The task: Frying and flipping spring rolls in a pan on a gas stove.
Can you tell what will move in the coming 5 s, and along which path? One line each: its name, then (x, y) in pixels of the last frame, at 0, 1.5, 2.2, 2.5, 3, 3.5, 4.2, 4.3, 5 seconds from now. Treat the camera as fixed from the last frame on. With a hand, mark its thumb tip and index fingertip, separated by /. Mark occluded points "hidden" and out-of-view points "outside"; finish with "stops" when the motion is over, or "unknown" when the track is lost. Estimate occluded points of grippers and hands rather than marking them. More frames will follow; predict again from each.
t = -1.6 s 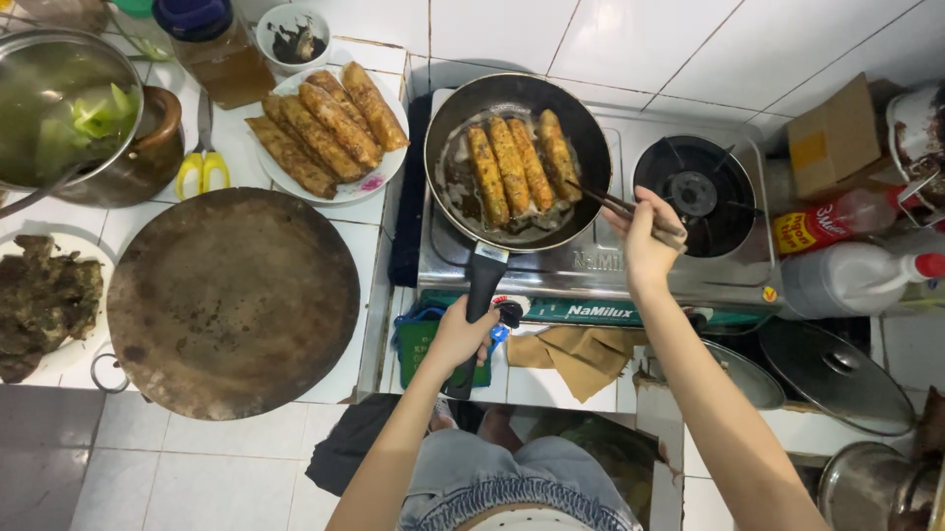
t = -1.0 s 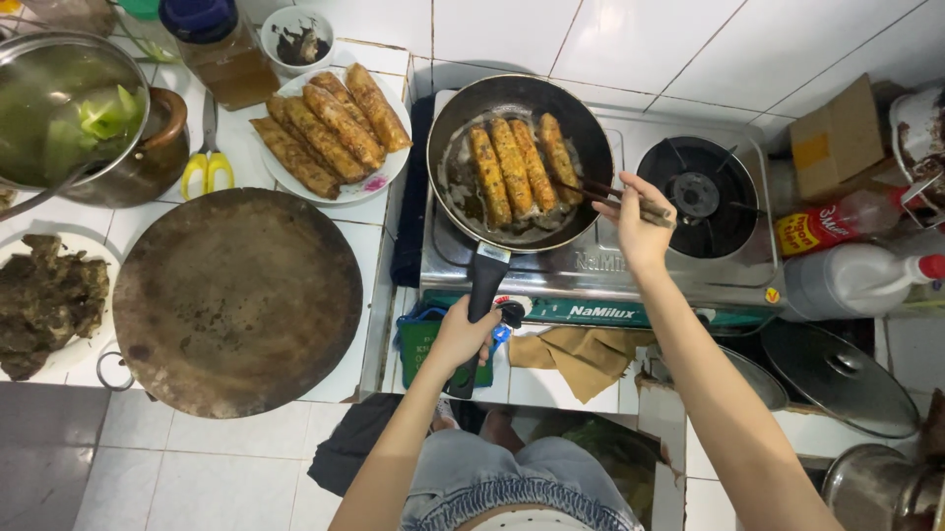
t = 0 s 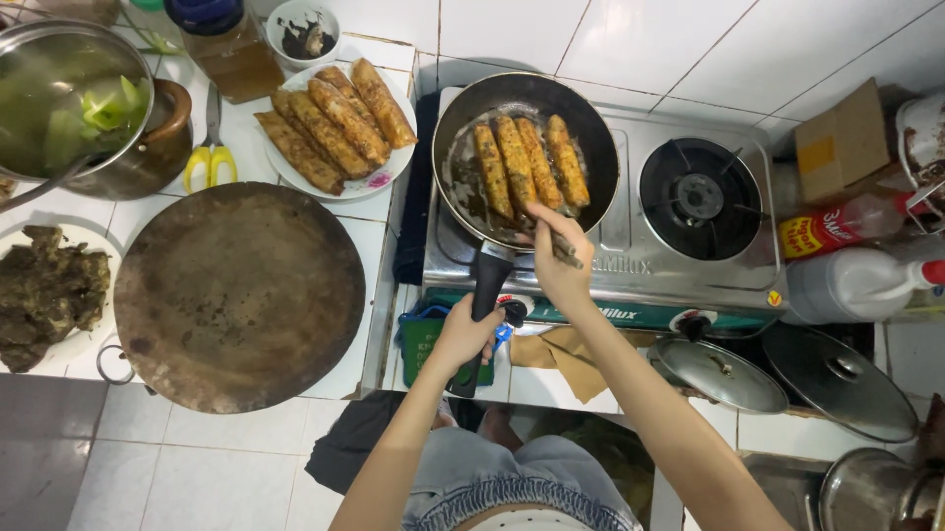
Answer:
wooden chopsticks: (552, 240) (555, 238) (531, 243) (531, 223) (535, 225) (561, 251) (576, 229) (567, 244) (563, 232)
right hand: (539, 221)/(529, 208) (560, 221)/(551, 210) (528, 219)/(520, 205) (528, 205)/(525, 190) (547, 211)/(540, 199) (558, 233)/(549, 223) (591, 218)/(586, 205) (572, 225)/(568, 209) (554, 217)/(549, 201)

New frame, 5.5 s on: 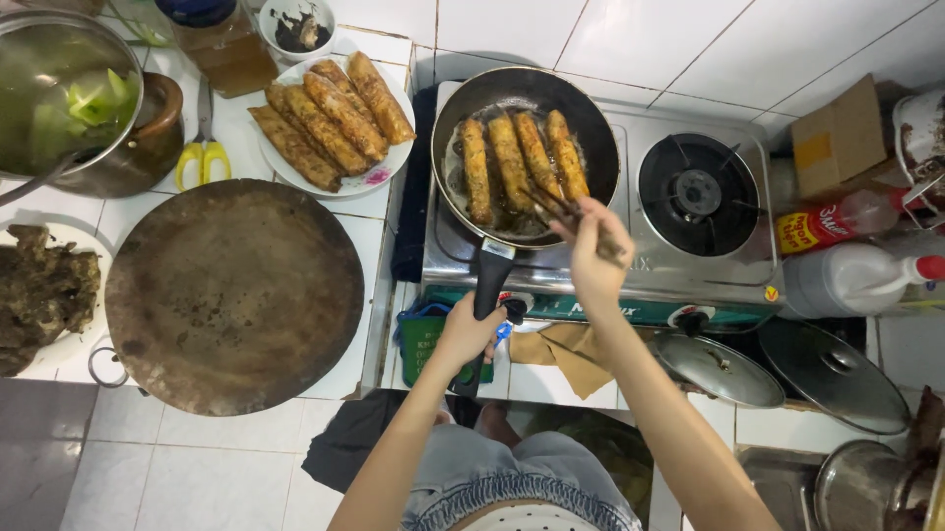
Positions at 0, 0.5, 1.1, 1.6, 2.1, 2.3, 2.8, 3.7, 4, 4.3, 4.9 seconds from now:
wooden chopsticks: (573, 226) (557, 227) (576, 211) (551, 213) (559, 217) (561, 218) (560, 218) (560, 220) (559, 219) (560, 219) (634, 235)
right hand: (590, 212)/(583, 200) (552, 207)/(548, 190) (597, 204)/(590, 191) (567, 199)/(560, 184) (575, 204)/(566, 192) (577, 206)/(567, 193) (576, 205)/(568, 194) (577, 208)/(568, 196) (578, 206)/(569, 194) (580, 208)/(571, 196) (655, 226)/(642, 215)

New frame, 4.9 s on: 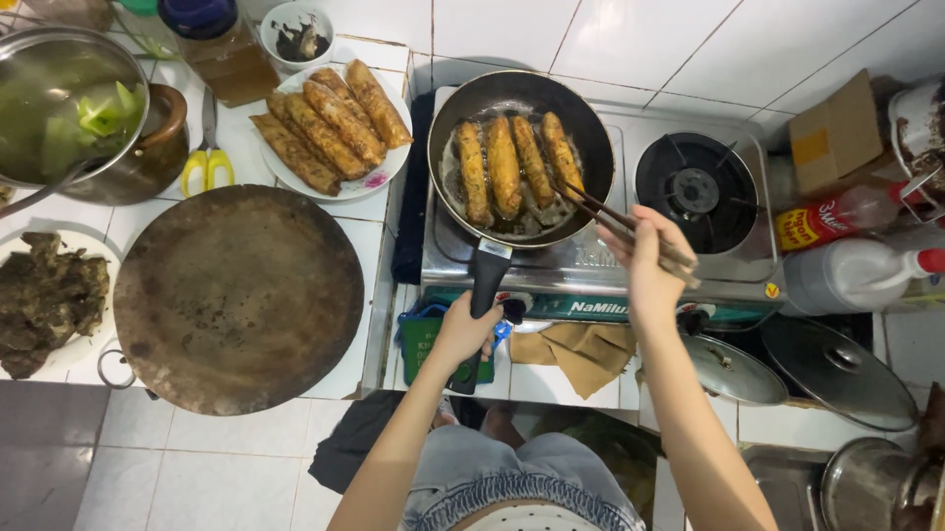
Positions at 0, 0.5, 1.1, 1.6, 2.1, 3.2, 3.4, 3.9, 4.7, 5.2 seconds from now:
wooden chopsticks: (626, 230) (608, 169) (575, 143) (617, 150) (570, 144) (542, 151) (547, 152) (550, 153) (563, 147) (619, 194)
fried spring roll: (532, 161) (532, 161) (534, 154) (543, 155) (489, 151) (474, 163) stops
right hand: (647, 221)/(634, 211) (622, 150)/(607, 140) (579, 119)/(564, 114) (638, 135)/(631, 126) (590, 127)/(577, 114) (557, 128)/(541, 122) (561, 131)/(546, 123) (565, 133)/(551, 127) (580, 129)/(563, 122) (629, 176)/(617, 164)

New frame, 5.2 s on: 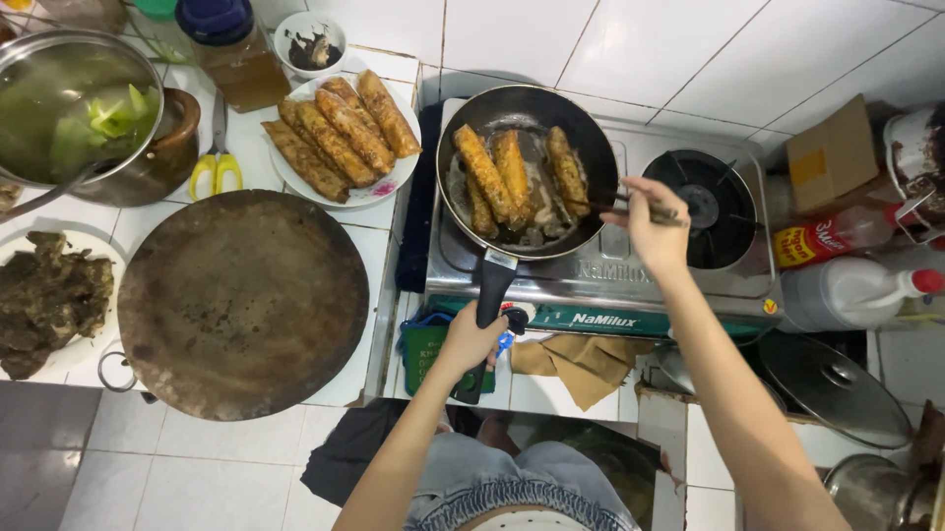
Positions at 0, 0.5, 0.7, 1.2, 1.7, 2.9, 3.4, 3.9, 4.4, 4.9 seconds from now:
wooden chopsticks: (626, 208) (610, 213) (606, 220) (606, 232) (627, 238) (675, 287) (660, 279) (655, 276) (655, 267) (660, 274)
black frying pan: (527, 171) (528, 168) (527, 168) (527, 168) (529, 169) (635, 203) (635, 203) (635, 203) (635, 203) (535, 169)
fried spring roll: (567, 171) (559, 164) (553, 166) (549, 179) (548, 171) stops
left hand: (506, 319)/(497, 319) (506, 316)/(497, 315) (505, 316)/(497, 315) (505, 315)/(495, 313) (504, 314)/(491, 316) (586, 368)/(597, 339) outside (592, 410)/(578, 360) (731, 427)/(695, 369) (496, 319)/(456, 293)
right hand: (636, 191)/(624, 179) (619, 198)/(609, 184) (614, 207)/(605, 192) (612, 219)/(600, 205) (638, 227)/(630, 211) (703, 285)/(689, 270) (684, 275)/(671, 262) (677, 269)/(666, 255) (678, 264)/(668, 249) (684, 269)/(672, 254)

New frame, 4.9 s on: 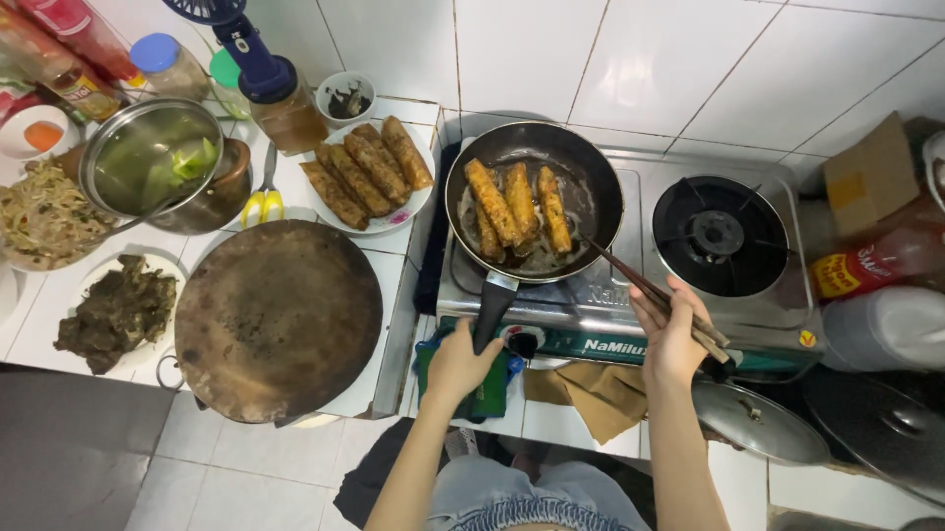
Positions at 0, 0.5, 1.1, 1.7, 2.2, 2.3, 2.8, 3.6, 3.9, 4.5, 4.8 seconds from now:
wooden chopsticks: (659, 299) (668, 305) (670, 302) (628, 271) (525, 216) (517, 213) (538, 193) (460, 128) (427, 126) (550, 97) (675, 168)
fried spring roll: (492, 202) (492, 202) (492, 202) (492, 202) (491, 199) (491, 199) (498, 197) (406, 140) (396, 147) stops
left hand: (499, 343)/(462, 317) (502, 340)/(505, 346) (502, 340)/(503, 351) (503, 340)/(505, 348) (506, 340)/(504, 348) (506, 339)/(502, 349) (500, 336)/(497, 346) (506, 337)/(506, 346) (516, 334)/(514, 342) (516, 336)/(509, 349) (514, 340)/(509, 353)
right hand: (682, 294)/(671, 279) (690, 299)/(678, 286) (695, 298)/(683, 286) (653, 260)/(641, 250) (533, 204)/(523, 196) (526, 200)/(516, 193) (553, 171)/(545, 162) (476, 110)/(469, 97) (439, 107)/(430, 96) (568, 76)/(552, 69) (698, 152)/(684, 139)

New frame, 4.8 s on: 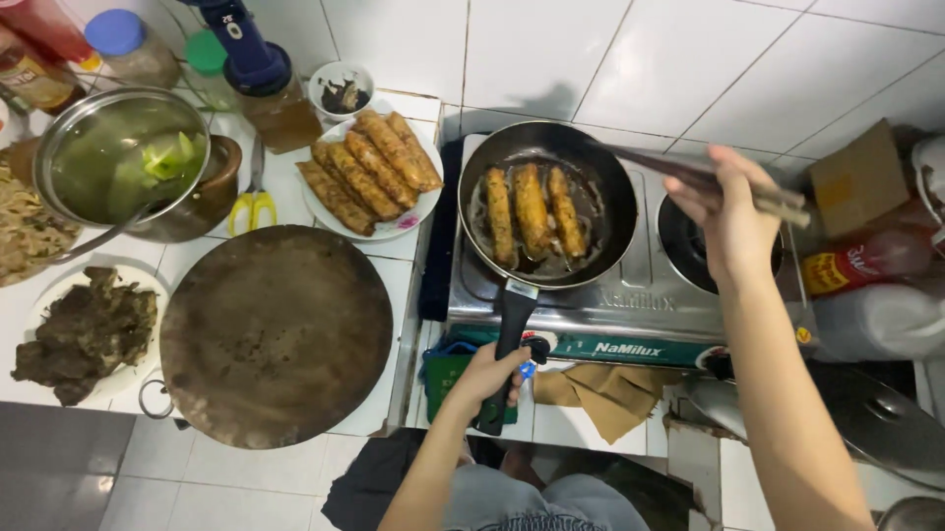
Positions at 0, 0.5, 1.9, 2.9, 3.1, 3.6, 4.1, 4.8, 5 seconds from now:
wooden chopsticks: (700, 178) (676, 310) (675, 336) (669, 332) (674, 337) (673, 337) (671, 333) (633, 292) (629, 300)
right hand: (725, 163)/(709, 150) (688, 300)/(676, 288) (702, 332)/(689, 315) (698, 331)/(683, 313) (700, 331)/(686, 315) (700, 332)/(686, 316) (697, 330)/(684, 316) (649, 287)/(637, 276) (635, 291)/(627, 280)

